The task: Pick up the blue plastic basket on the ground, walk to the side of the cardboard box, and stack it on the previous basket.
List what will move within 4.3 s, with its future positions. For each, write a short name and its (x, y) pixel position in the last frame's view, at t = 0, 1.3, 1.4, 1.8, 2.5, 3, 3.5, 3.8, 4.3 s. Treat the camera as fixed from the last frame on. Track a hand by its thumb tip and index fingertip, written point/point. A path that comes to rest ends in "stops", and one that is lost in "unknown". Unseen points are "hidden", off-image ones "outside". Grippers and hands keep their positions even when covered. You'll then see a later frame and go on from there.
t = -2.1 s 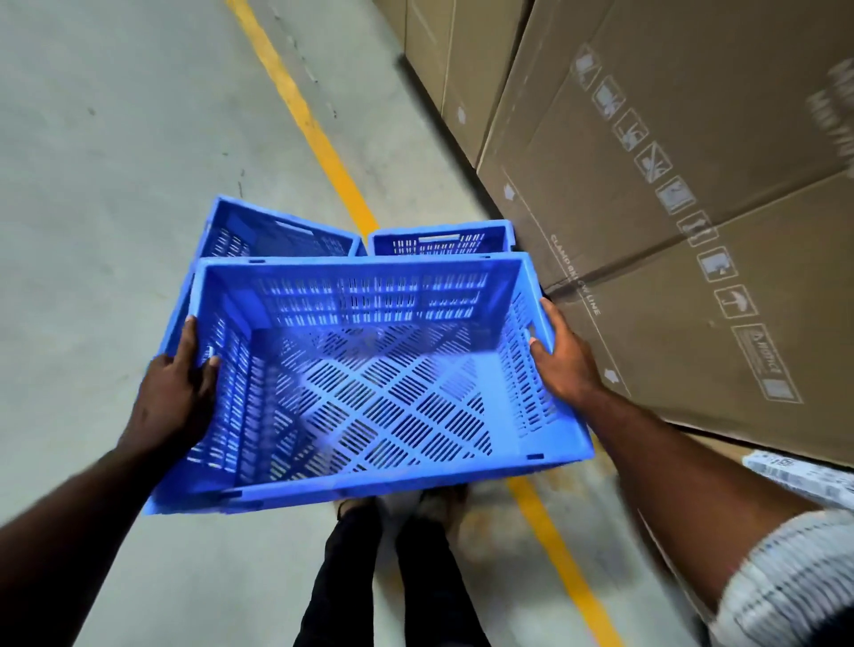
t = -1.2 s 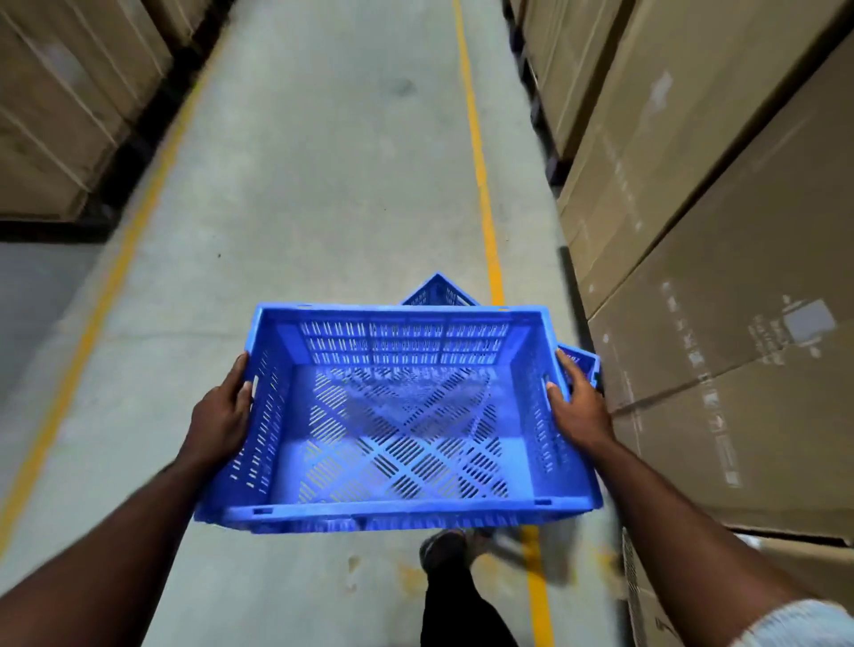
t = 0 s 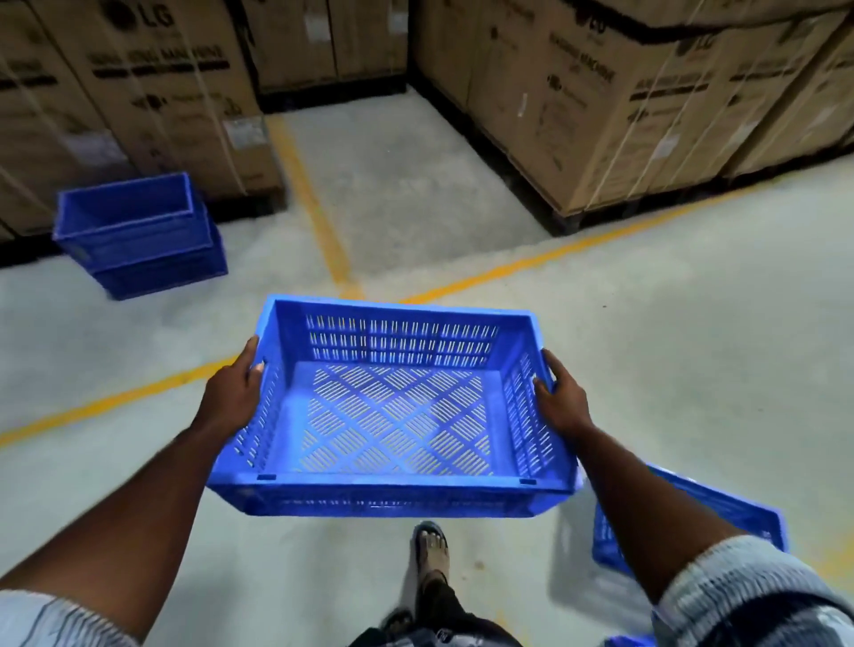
blue plastic basket: (396, 407) (91, 357) (76, 356) (42, 308) outside outside outside (3, 155) (28, 140)
left hand: (257, 367)/(253, 338) outside outside outside outside outside outside outside outside
right hand: (538, 384)/(545, 354) (217, 276)/(219, 255) (203, 273)/(204, 252) (161, 239)/(164, 221) (109, 182)/(110, 172) (66, 154)/(68, 143) (76, 137)/(79, 128) (97, 124)/(97, 116) (112, 116)/(114, 109)

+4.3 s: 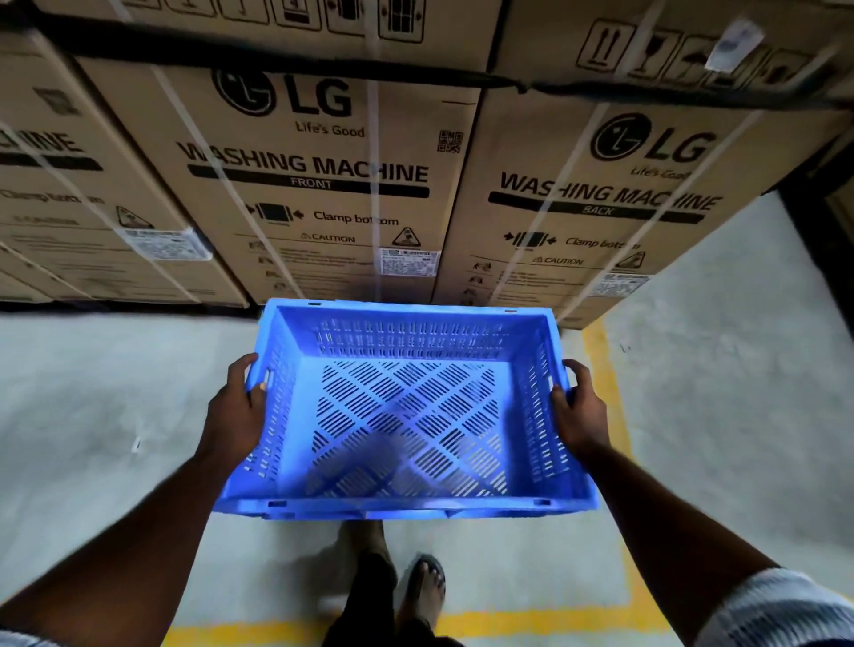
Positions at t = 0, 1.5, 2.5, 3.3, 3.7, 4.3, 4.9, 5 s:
blue plastic basket: (407, 414) (420, 321) (423, 335) (414, 362) (415, 361) (415, 372) (417, 378) (416, 384)
left hand: (259, 386)/(253, 361) (323, 351)/(311, 321) (396, 369)/(384, 366) (399, 376)/(383, 379) (400, 370)/(383, 374) (398, 388)/(383, 391) (394, 389)/(380, 391) (392, 394)/(378, 394)
right hand: (558, 389)/(562, 367) (497, 361)/(512, 347) (454, 374)/(468, 369) (459, 374)/(470, 370) (457, 375)/(470, 379) (460, 383)/(471, 381) (460, 395)/(472, 391) (458, 401)/(471, 400)

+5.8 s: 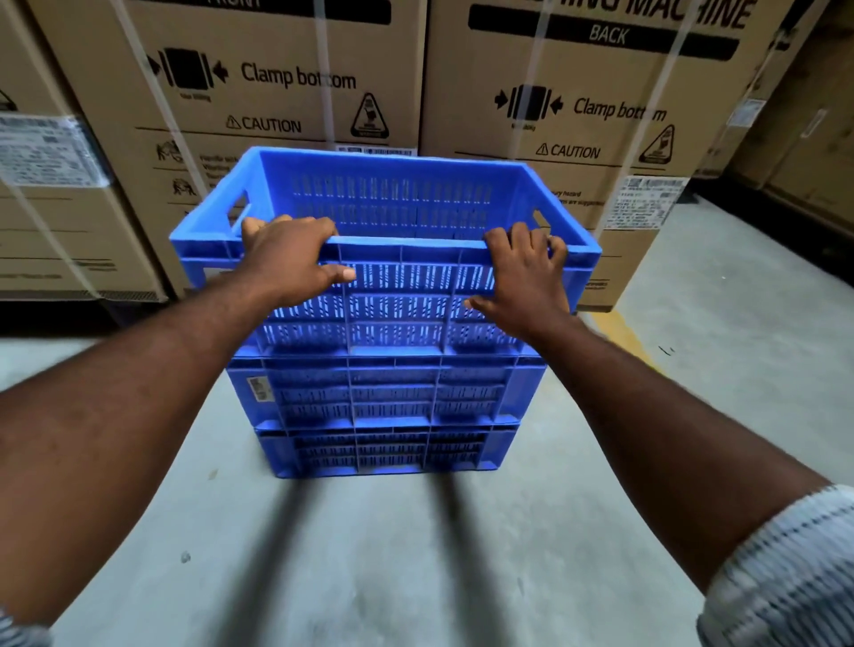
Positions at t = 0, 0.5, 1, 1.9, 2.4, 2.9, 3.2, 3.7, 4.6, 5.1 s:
blue plastic basket: (387, 248) (386, 252) (386, 250) (419, 223) (419, 223) (419, 223) hidden hidden hidden hidden
left hand: (356, 271)/(328, 244) (357, 274)/(327, 256) (356, 273)/(332, 235) (357, 313)/(332, 204) unknown
right hand: (467, 301)/(490, 242) (463, 294)/(495, 256) (458, 293)/(493, 252) (682, 309)/(668, 234) unknown

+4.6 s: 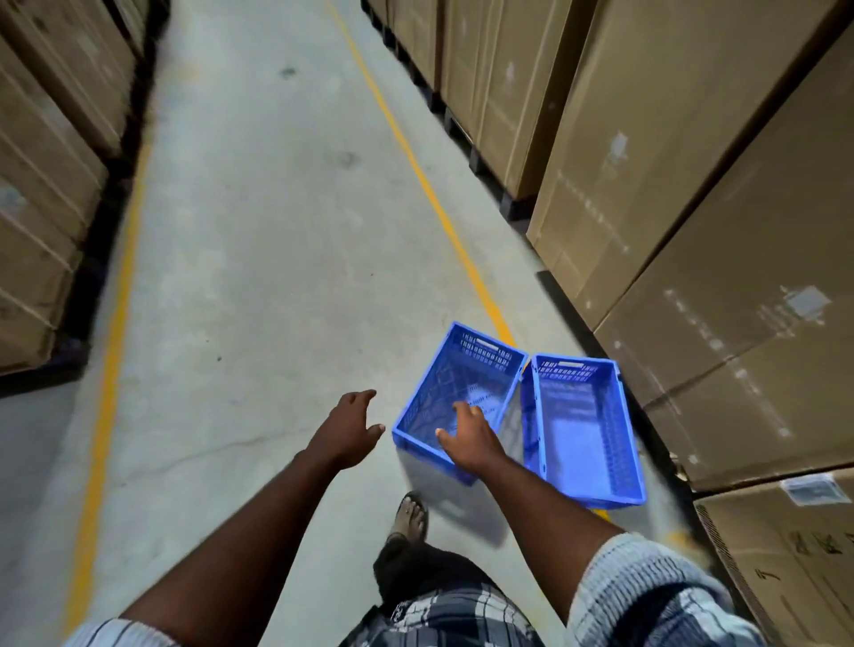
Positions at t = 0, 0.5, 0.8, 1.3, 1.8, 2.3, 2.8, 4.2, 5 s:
blue plastic basket: (458, 398) (458, 398) (458, 398) (458, 398) (458, 398) (458, 398) (458, 398) (455, 381) (423, 371)
left hand: (381, 425)/(368, 390) (362, 297)/(361, 276) (352, 268)/(363, 254) (382, 246)/(398, 241) (431, 249)/(447, 248) (464, 316)/(474, 317) (478, 340)/(489, 342) (493, 324)/(503, 327) (485, 301)/(502, 304)
right hand: (438, 430)/(455, 411) (418, 319)/(437, 315) (404, 302)/(425, 309) (395, 301)/(414, 315) (435, 316)/(443, 331) (449, 390)/(449, 402) (446, 437)/(439, 454) (442, 448)/(440, 463) (377, 449)/(378, 469)

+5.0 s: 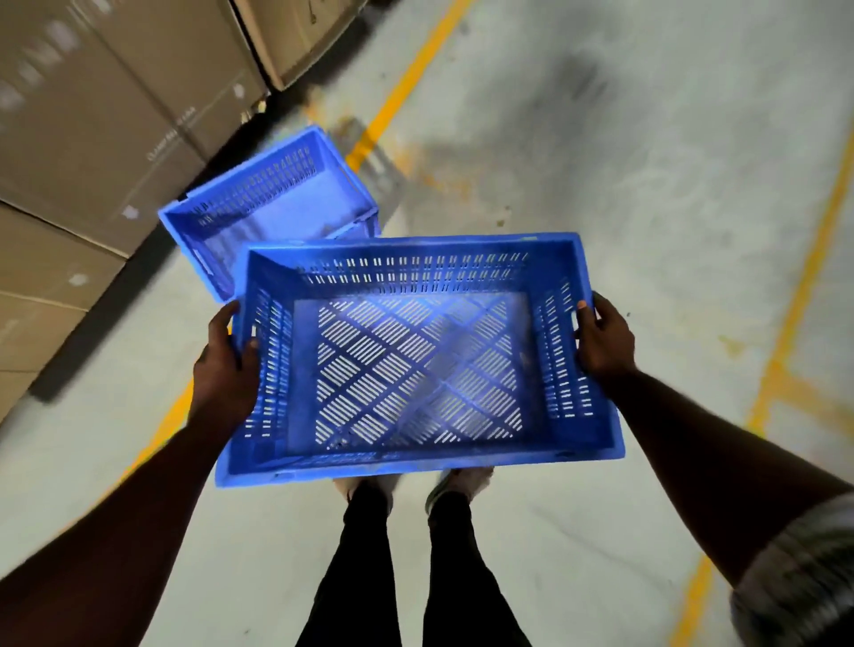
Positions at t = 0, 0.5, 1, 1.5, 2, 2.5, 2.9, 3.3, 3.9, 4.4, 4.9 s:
blue plastic basket: (416, 360) (542, 356) (713, 353) (826, 281) outside outside outside outside outside outside outside
left hand: (255, 343)/(246, 306) (372, 282)/(351, 231) (573, 223)/(557, 158) (755, 114)/(761, 60) outside outside outside outside outside outside outside
right hand: (583, 301)/(579, 296) (816, 342)/(791, 333) outside outside outside outside outside outside outside outside outside

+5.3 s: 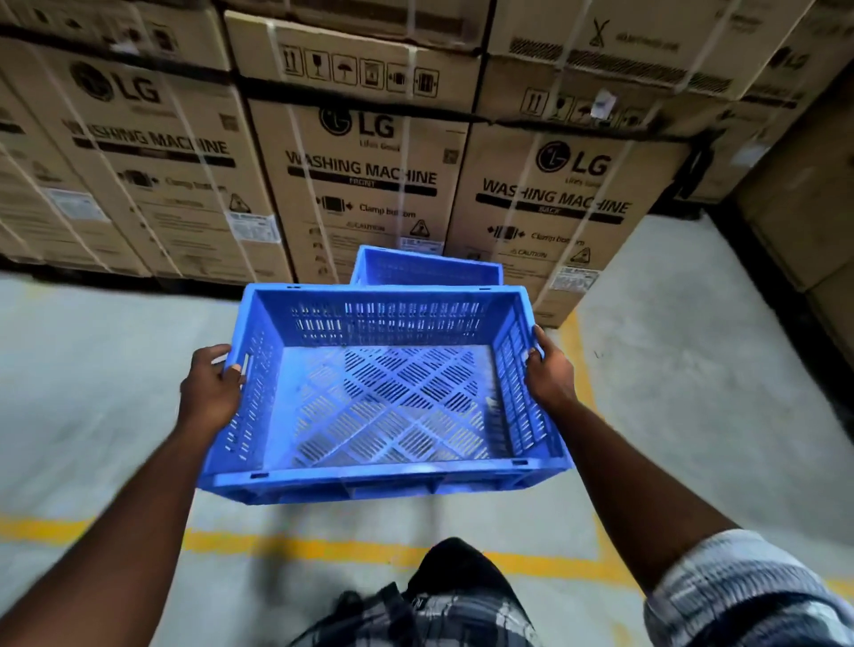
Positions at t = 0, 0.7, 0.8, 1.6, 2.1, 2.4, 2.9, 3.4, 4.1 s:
blue plastic basket: (387, 395) (423, 287) (426, 280) (424, 254) (430, 239) stops
left hand: (230, 370)/(226, 354) (317, 272)/(311, 263) (324, 264)/(317, 255) (342, 246)/(339, 236) (353, 224)/(349, 217) (367, 253)/(356, 234) (414, 268)/(413, 274) stops
right hand: (536, 351)/(535, 328) (529, 256)/(527, 247) (528, 253)/(527, 243) (514, 248)/(511, 235) (514, 246)/(519, 230) (487, 252)/(510, 241) (450, 262)/(456, 279) (446, 273)/(455, 282) (448, 270)/(458, 286)

